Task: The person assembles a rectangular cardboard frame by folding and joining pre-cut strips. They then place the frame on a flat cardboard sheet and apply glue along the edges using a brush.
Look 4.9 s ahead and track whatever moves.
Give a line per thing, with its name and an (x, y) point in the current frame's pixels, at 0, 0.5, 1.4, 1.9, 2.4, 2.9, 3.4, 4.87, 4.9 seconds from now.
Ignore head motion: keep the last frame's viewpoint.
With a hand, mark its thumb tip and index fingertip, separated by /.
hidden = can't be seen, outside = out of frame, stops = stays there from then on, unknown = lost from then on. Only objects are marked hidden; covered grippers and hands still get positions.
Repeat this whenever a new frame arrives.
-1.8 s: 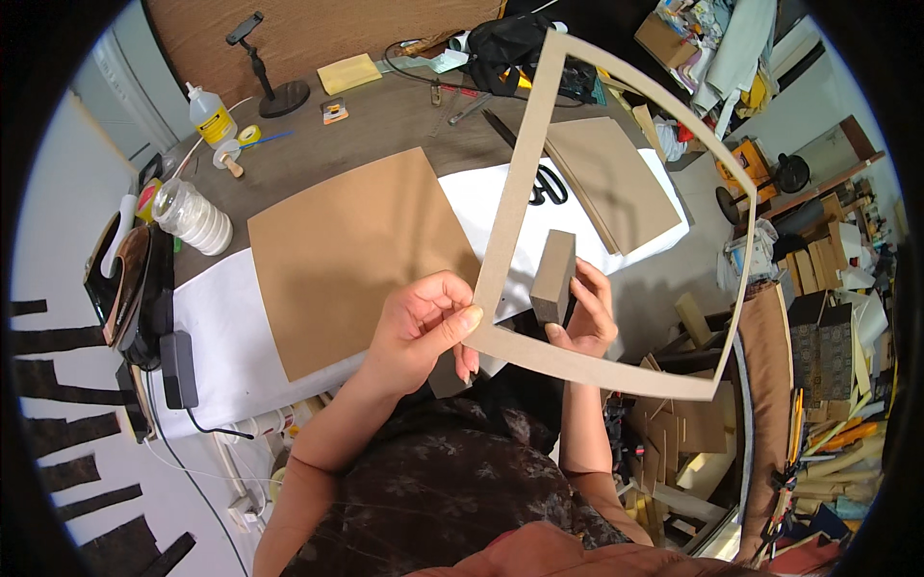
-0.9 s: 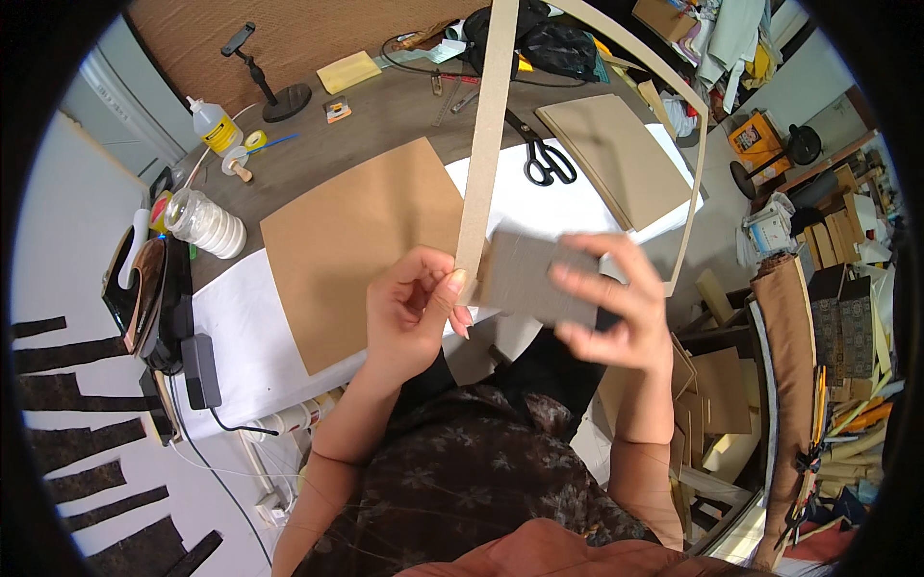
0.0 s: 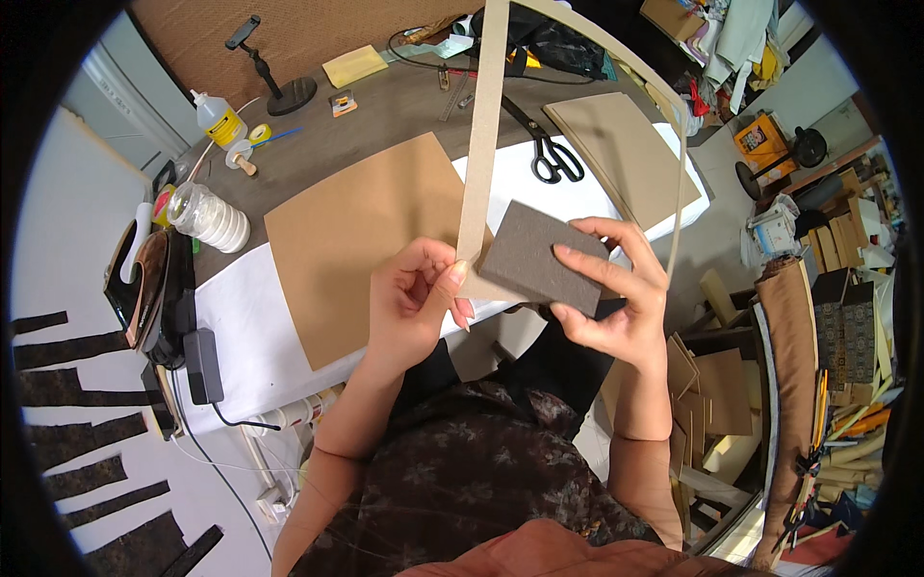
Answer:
rectangular cardboard frame: (580, 151) (599, 162) (596, 161) (593, 158) (557, 152) (549, 159) (536, 144) (545, 170) (545, 170)
gray sanding block: (544, 258) (544, 265) (570, 264) (703, 288) (692, 283) (670, 282) (675, 312) (700, 302) (701, 302)
left hand: (459, 268)/(458, 276) (466, 272)/(468, 277) (467, 275)/(466, 279) (454, 277)/(453, 281) (403, 275)/(404, 280) (392, 272)/(389, 272) (358, 259)/(355, 256) (342, 263)/(348, 257) (342, 263)/(347, 257)
right hand: (561, 315)/(559, 261) (566, 310)/(560, 255) (595, 311)/(587, 249) (700, 354)/(710, 289) (686, 328)/(691, 273) (669, 326)/(667, 264) (684, 363)/(670, 257) (718, 333)/(690, 260) (718, 333)/(690, 260)

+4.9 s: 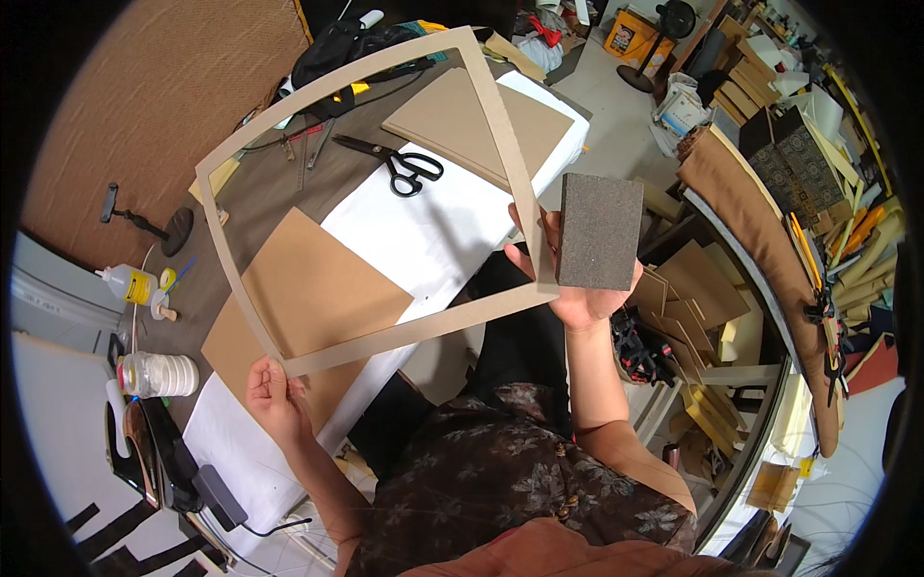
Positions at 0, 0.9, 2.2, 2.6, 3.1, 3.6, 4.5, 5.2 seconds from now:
rectangular cardboard frame: (378, 199) (367, 128) (452, 232) (460, 234) (468, 239) (468, 240) (472, 241) (462, 242)
gray sanding block: (599, 232) (559, 142) (456, 235) (484, 247) (477, 235) (477, 238) (481, 254) (475, 279)
left hand: (271, 364)/(274, 356) (454, 331)/(412, 292) (349, 291)/(349, 311) (367, 294)/(364, 317) (377, 293)/(374, 317) (376, 294)/(375, 306) (354, 296)/(352, 319) (373, 297)/(370, 321)
right hand: (636, 252)/(566, 198) (701, 207)/(470, 86) (399, 299)/(490, 181) (409, 311)/(520, 205) (411, 301)/(507, 200) (417, 299)/(510, 207) (420, 314)/(511, 216) (408, 311)/(511, 226)

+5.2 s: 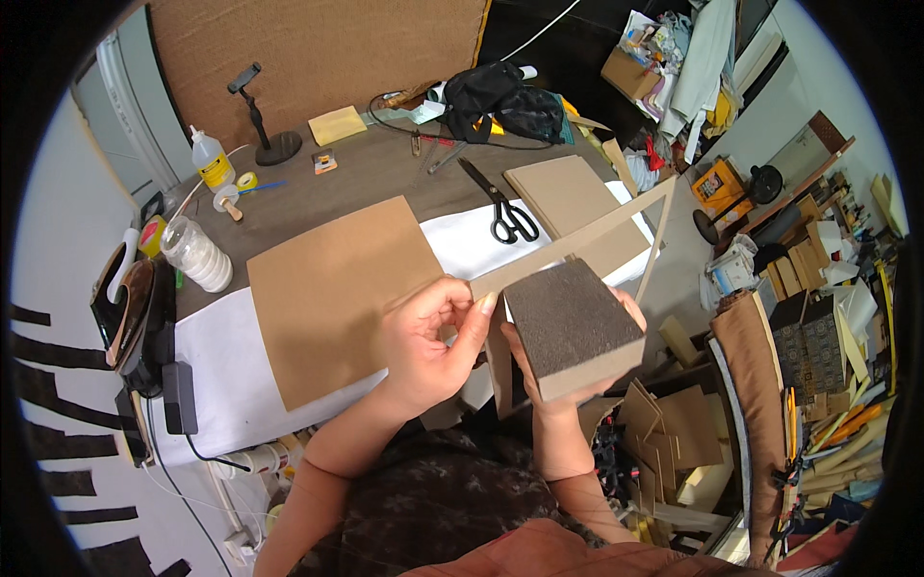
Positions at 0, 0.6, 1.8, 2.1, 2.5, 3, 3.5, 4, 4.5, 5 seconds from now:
rectangular cardboard frame: (575, 296) (582, 301) (568, 270) (583, 286) (585, 277) (578, 274) (574, 274) (435, 171) (358, 282) (353, 279)
gray sanding block: (572, 326) (572, 321) (534, 324) (499, 320) (505, 322) (515, 310) (499, 316) (609, 337) (502, 265) (504, 267)
left hand: (485, 302)/(472, 319) (489, 305)/(477, 321) (432, 280)/(426, 291) (449, 289)/(443, 300) (459, 296)/(450, 306) (452, 293)/(443, 305) (450, 287)/(444, 300) (267, 302)/(256, 300) (443, 351)/(447, 320) (299, 374)/(268, 350)
right hand: (499, 328)/(618, 300) (504, 327)/(609, 295) (535, 380)/(553, 288) (511, 364)/(517, 283) (515, 355)/(523, 280) (521, 347)/(525, 275) (506, 339)/(520, 272) (596, 387)/(621, 318) (503, 285)/(521, 258) (451, 358)/(466, 298)

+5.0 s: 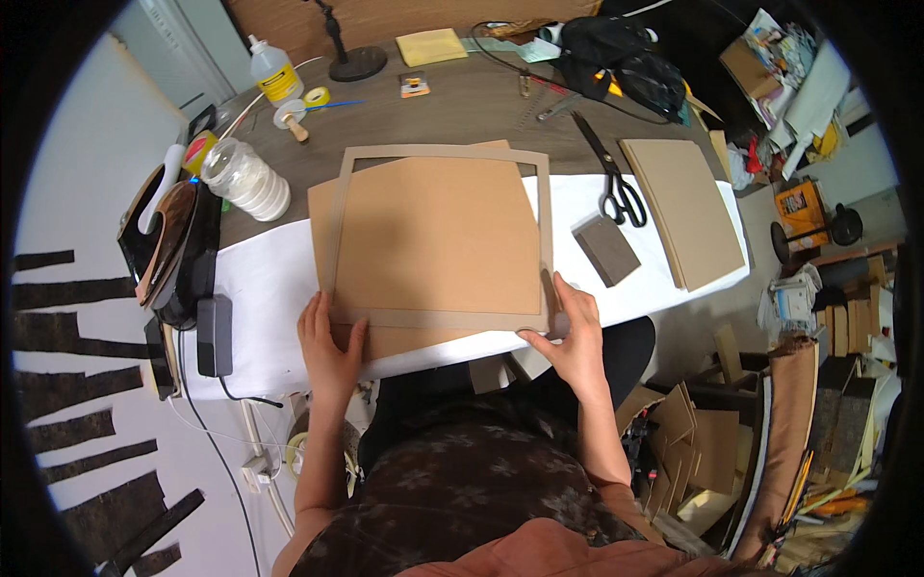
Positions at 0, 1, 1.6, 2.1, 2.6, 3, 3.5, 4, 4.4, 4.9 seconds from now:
rectangular cardboard frame: (442, 235) (422, 247) stops
left hand: (355, 322)/(323, 293) (376, 372)/(336, 341) (358, 366)/(327, 332) (355, 368)/(326, 335) (363, 368)/(330, 336) (362, 369)/(331, 340) (332, 367)/(315, 345) (321, 352)/(295, 333) (466, 351)/(464, 327) (604, 444)/(634, 428)
right hand: (528, 335)/(560, 275) (537, 322)/(559, 265) (534, 324)/(552, 273) (533, 325)/(553, 279) (541, 325)/(558, 278) (542, 326)/(560, 279) (531, 320)/(548, 284) (613, 283)/(624, 263) (601, 273)/(631, 235) (620, 237)/(625, 222)

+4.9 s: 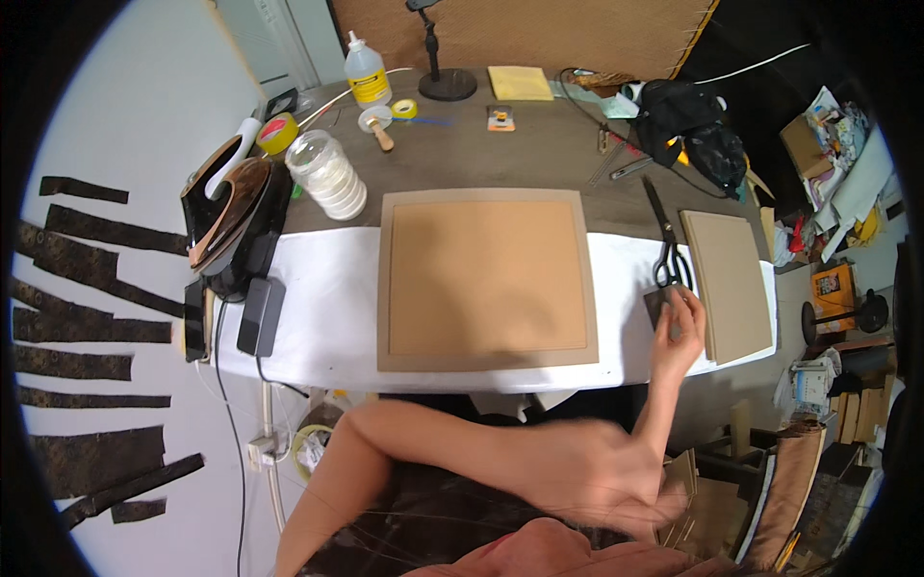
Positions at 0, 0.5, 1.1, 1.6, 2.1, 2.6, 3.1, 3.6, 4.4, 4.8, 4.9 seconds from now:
rectangular cardboard frame: (487, 278) (487, 278) (488, 281) (435, 281) (477, 287) stops
clear jar of white glue: (328, 176) (328, 176) (328, 176) (328, 176) (328, 176) (328, 176) (328, 176) (346, 188) (377, 200) (360, 179) (355, 167)
wooden-handled brush: (381, 133) (381, 133) (381, 133) (381, 133) (381, 133) (392, 126) (389, 88) (346, 125) (373, 202) (455, 157) (476, 149)
left hand: (622, 490)/(652, 479) (396, 328)/(378, 301) (491, 393)/(508, 363) (383, 246)/(424, 214) (451, 217)/(448, 199) (332, 206)/(333, 210) (333, 204)/(309, 198) (374, 192)/(322, 165) (415, 214)/(345, 169) (387, 195)/(338, 165) (382, 187)/(335, 156)
right hand: (666, 304)/(673, 291) (506, 165)/(509, 156) (591, 257)/(598, 241) (648, 251)/(647, 239) (502, 153)/(497, 145) (403, 133)/(411, 131) (415, 99)/(411, 106) (407, 102)/(395, 90) (390, 210)/(390, 205) (530, 159)/(532, 154) (556, 159)/(555, 153)

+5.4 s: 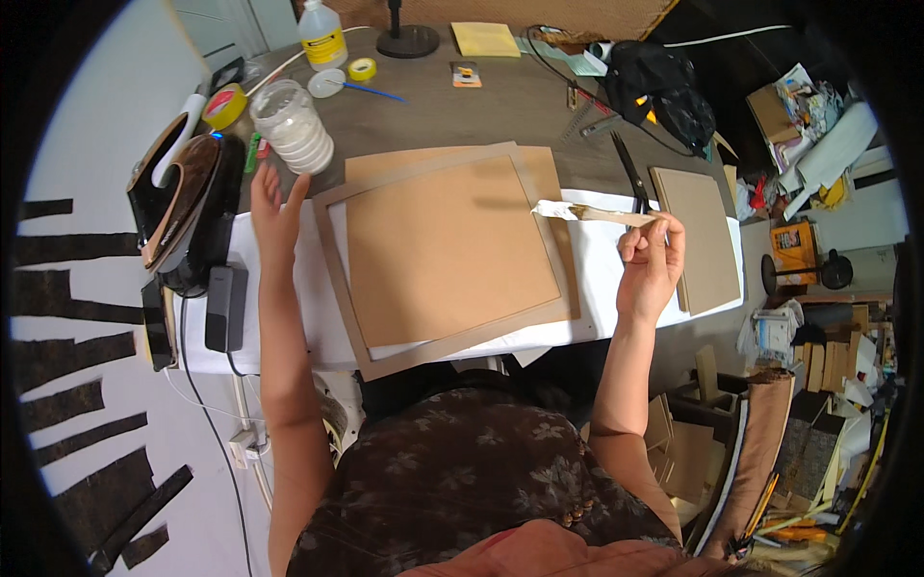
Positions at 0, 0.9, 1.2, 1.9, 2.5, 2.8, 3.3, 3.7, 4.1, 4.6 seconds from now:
wooden-handled brush: (595, 213) (531, 134) (537, 137) (564, 192) (583, 256) (594, 290) (597, 207) (538, 136) stops
left hand: (306, 181)/(270, 164) (402, 279)/(376, 246) (495, 193)/(484, 150) (502, 192)/(481, 152) stops
right hand: (662, 222)/(650, 216) (539, 118)/(549, 123) (545, 122)/(552, 127) (570, 178)/(572, 178) (588, 252)/(590, 249) (599, 287)/(603, 286) (602, 210)/(605, 211) (534, 128)/(544, 134) (537, 131)/(546, 137) (538, 125)/(545, 129)

